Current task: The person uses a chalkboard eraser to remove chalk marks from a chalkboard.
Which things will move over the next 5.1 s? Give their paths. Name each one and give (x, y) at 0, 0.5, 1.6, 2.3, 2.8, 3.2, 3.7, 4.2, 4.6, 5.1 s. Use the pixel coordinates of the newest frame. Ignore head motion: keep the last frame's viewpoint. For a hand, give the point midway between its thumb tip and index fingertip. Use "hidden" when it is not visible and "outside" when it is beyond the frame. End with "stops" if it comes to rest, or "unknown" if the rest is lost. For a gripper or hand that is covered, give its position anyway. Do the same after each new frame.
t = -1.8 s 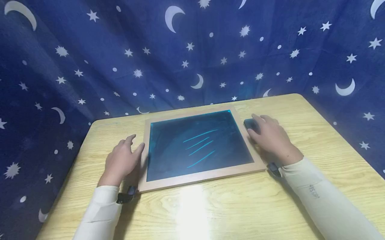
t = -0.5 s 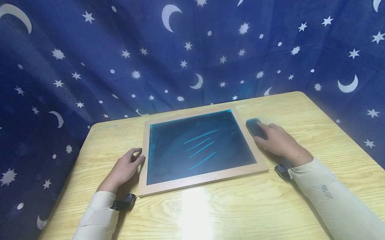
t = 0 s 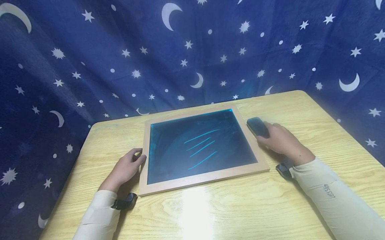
yellow and green chalkboard eraser: (258, 127) (259, 124) (249, 123) (246, 124) (233, 131) (223, 143) (224, 147) stops
right hand: (263, 129) (267, 124) (254, 125) (254, 122) (239, 130) (226, 143) (229, 149) (228, 153) stops

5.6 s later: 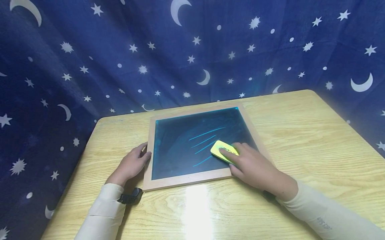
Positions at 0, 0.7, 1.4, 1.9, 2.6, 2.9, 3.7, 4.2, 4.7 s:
yellow and green chalkboard eraser: (224, 152) (218, 161) (225, 152) (232, 147) (232, 149) (228, 150) (214, 160) (215, 158) (227, 148)
right hand: (227, 157) (220, 166) (227, 158) (236, 153) (235, 154) (231, 154) (219, 164) (220, 165) (231, 154)

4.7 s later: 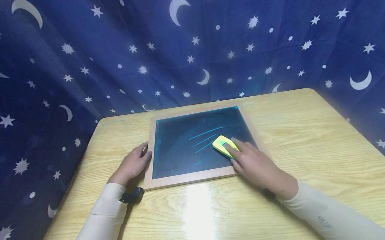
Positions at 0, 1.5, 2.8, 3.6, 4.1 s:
yellow and green chalkboard eraser: (226, 147) (220, 153) (204, 165) (222, 150) (233, 141)
right hand: (230, 153) (225, 158) (208, 171) (228, 156) (239, 145)

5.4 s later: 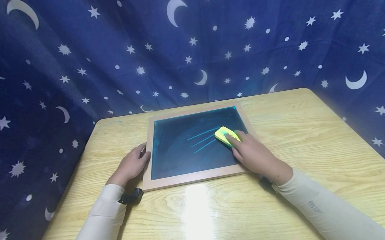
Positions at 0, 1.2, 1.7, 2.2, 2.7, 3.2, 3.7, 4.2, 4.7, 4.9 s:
yellow and green chalkboard eraser: (227, 137) (207, 162) (208, 160) (215, 148) (230, 136) (230, 136) (222, 140) (209, 147) (196, 160) (196, 159)
right hand: (230, 142) (210, 168) (212, 165) (220, 154) (234, 142) (234, 141) (225, 147) (213, 155) (201, 167) (200, 167)

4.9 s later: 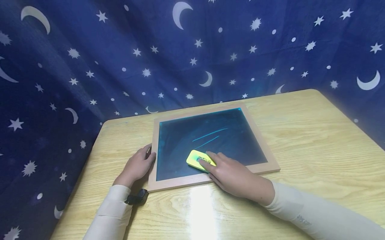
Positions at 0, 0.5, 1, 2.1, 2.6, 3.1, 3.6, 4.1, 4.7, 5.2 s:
yellow and green chalkboard eraser: (200, 161) (204, 156) (219, 141) (223, 137) (215, 141) (205, 146) (197, 153) (201, 150) (218, 136) (231, 131)
right hand: (205, 169) (209, 163) (224, 148) (228, 142) (221, 146) (212, 152) (204, 160) (206, 156) (223, 142) (235, 135)

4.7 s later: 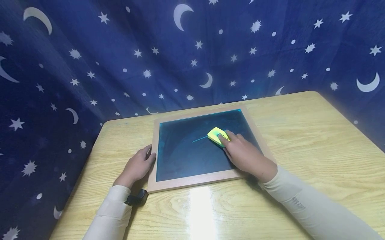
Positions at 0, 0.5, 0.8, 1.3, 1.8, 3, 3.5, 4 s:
yellow and green chalkboard eraser: (218, 137) (231, 132) (236, 129) (236, 130) (224, 137) (208, 151) (209, 148) (218, 137)
right hand: (223, 142) (235, 136) (240, 133) (239, 133) (229, 142) (215, 159) (215, 154) (223, 143)

